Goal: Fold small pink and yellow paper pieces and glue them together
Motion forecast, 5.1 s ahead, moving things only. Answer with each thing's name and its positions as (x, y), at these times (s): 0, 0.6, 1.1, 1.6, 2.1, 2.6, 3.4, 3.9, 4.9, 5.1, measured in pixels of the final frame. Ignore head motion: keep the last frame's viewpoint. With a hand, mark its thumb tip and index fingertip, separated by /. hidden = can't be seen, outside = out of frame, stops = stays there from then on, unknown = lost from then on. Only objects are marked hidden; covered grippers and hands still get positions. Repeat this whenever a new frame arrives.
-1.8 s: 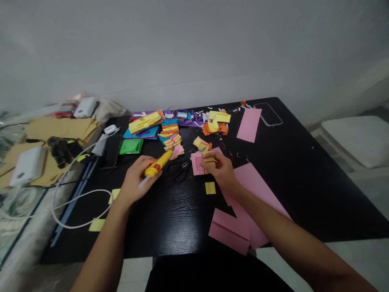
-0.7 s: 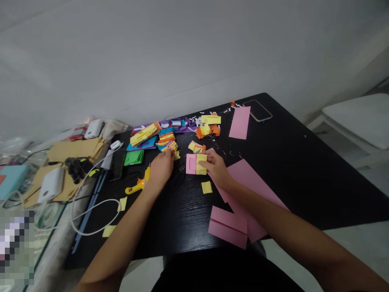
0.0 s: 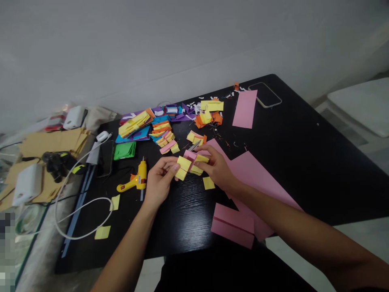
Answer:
folded pink paper with yellow flaps: (196, 163) (195, 166) (195, 167) (195, 168) (193, 169) (193, 169) (191, 173) (191, 175) (200, 152) (195, 156)
small folded yellow paper piece: (182, 168) (184, 167) (185, 167) (185, 167) (185, 168) (185, 168) (184, 172) (184, 175) (196, 157) (191, 160)
left hand: (181, 164)/(180, 161) (180, 164)/(179, 164) (181, 163)/(180, 164) (181, 163)/(180, 164) (182, 163)/(180, 164) (181, 165)/(180, 164) (183, 166)/(180, 166) (184, 166)/(183, 168) (170, 160)/(173, 169) (180, 165)/(180, 153)
right hand: (194, 163)/(195, 153) (190, 164)/(187, 159) (192, 165)/(186, 158) (191, 165)/(185, 158) (191, 165)/(186, 161) (191, 165)/(186, 161) (190, 168)/(185, 166) (189, 169)/(187, 169) (204, 145)/(206, 146) (200, 149)/(204, 150)

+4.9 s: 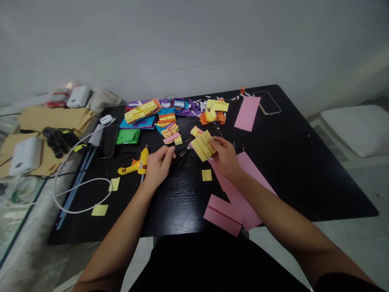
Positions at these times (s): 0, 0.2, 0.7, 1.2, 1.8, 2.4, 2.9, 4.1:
yellow hot glue gun: (139, 164) (139, 164) (139, 164) (139, 164) (139, 164) (142, 163) (138, 154) (152, 161)
folded pink paper with yellow flaps: (203, 146) (199, 148) (191, 156) (191, 158) (189, 157) (191, 159) (188, 162) (187, 164)
small folded yellow paper piece: (199, 149) (194, 152) (185, 157) (185, 158) (184, 157) (185, 160) (182, 162) (181, 166)
left hand: (175, 149)/(176, 158) (184, 155)/(184, 144) (189, 155)/(186, 157) (188, 155)/(186, 158) (184, 152)/(185, 159) (134, 177)/(139, 161) (142, 164)/(135, 156) (167, 160)/(165, 157)
right hand: (208, 139)/(209, 141) (204, 143)/(207, 144) (193, 156)/(199, 150) (192, 155)/(193, 156) (192, 157)/(194, 139) (193, 160)/(192, 151) (195, 161)/(190, 156) (190, 165)/(194, 160)

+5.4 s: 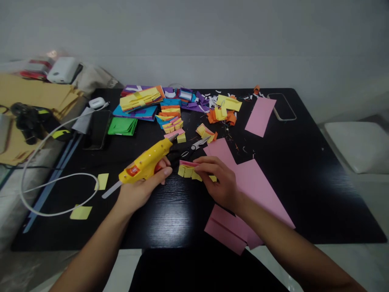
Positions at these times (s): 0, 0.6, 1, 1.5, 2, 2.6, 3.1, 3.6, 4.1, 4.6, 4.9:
yellow hot glue gun: (146, 162) (154, 170) (151, 166) (149, 160) (151, 157) (152, 162) (152, 176) (157, 178) (159, 178) (157, 175) (156, 174)
small folded yellow paper piece: (185, 171) (184, 175) (188, 165) (188, 173) (178, 176) (180, 169) (182, 160) stops
left hand: (172, 169)/(165, 170) (178, 174)/(169, 171) (165, 173)/(158, 173) (171, 164)/(166, 161) (178, 164)/(171, 165) (164, 167)/(163, 164) (165, 183)/(157, 178) (167, 184)/(160, 181) (169, 183)/(159, 181) (168, 181)/(155, 181) (168, 180)/(156, 178)
right hand: (200, 170)/(194, 170) (199, 172)/(191, 170) (203, 164)/(203, 160) (195, 169)/(198, 151) (190, 177)/(191, 157) (193, 171)/(196, 165) (200, 172)/(194, 169) (198, 174)/(196, 167) (198, 173)/(196, 168) (198, 174)/(201, 168) (198, 173)/(202, 168)

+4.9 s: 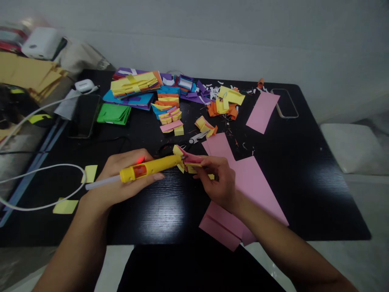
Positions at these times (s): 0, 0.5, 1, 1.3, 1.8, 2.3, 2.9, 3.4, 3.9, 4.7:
yellow hot glue gun: (150, 168) (129, 146) (157, 159) (162, 160) (160, 157) (157, 155) (141, 148) (134, 153) stops
folded pink paper with yellow flaps: (188, 160) (183, 167) (185, 177) (185, 179) (185, 175) (185, 174) (194, 163) (194, 160) stops
small folded yellow paper piece: (178, 152) (175, 167) (179, 183) (180, 185) (180, 182) (181, 178) (187, 165) (185, 157) (184, 157) (183, 154)
left hand: (163, 175)/(150, 173) (158, 155)/(145, 154) (186, 171)/(169, 169) (186, 170)/(172, 169) (185, 165)/(172, 166) (179, 160)/(170, 162) (140, 156)/(140, 144) (193, 167)/(182, 145) (187, 161)/(184, 146) (188, 160)/(186, 146)
right hand: (196, 168)/(200, 163) (190, 172)/(195, 156) (187, 171)/(193, 158) (186, 172)/(191, 158) (183, 175)/(190, 158) (187, 170)/(187, 155) (195, 162)/(202, 147) (198, 158)/(201, 144) (201, 155)/(200, 145) (196, 161)/(196, 147)

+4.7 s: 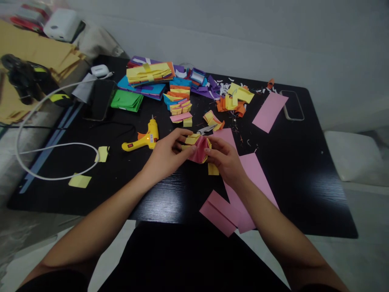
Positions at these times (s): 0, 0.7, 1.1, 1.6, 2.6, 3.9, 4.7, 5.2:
yellow hot glue gun: (145, 138) (145, 138) (145, 138) (145, 138) (145, 138) (151, 125) (143, 150) (157, 163)
folded pink paper with yellow flaps: (199, 148) (198, 147) (199, 145) (202, 142) (201, 153) (187, 161) (186, 160) (191, 160)
small folded yellow paper piece: (191, 143) (188, 142) (185, 139) (187, 136) (194, 155) (183, 163) (183, 161) hidden
left hand: (196, 148)/(195, 136) (192, 149)/(191, 131) (185, 143)/(188, 129) (188, 141)/(189, 129) (202, 155)/(199, 141) (158, 139)/(152, 130) (153, 162)/(152, 157) (158, 174)/(158, 171)
right hand: (204, 150)/(203, 138) (203, 149)/(208, 136) (212, 143)/(212, 133) (216, 139)/(214, 134) (202, 153)/(211, 139) (191, 162)/(193, 159) (196, 161)/(192, 161) (196, 162)/(191, 163)

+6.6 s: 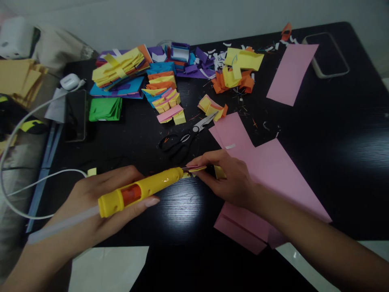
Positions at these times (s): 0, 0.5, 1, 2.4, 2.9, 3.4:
yellow hot glue gun: (140, 191) (132, 192) (112, 168) (125, 163) stops
folded pink paper with yellow flaps: (193, 170) (190, 170) (191, 168) (197, 162) (195, 165) (194, 163)
small folded yellow paper piece: hidden (182, 174) (183, 171) (188, 165) stops
left hand: (152, 201)/(141, 199) (146, 201)/(135, 197) (110, 184)/(109, 175) (193, 159)/(193, 157) (191, 162)/(194, 160) (189, 160)/(190, 159)
right hand: (194, 171)/(196, 165) (196, 171)/(196, 164) (195, 165)/(198, 159) (197, 162)/(199, 155) (194, 167)/(201, 158) (194, 166)/(201, 153)

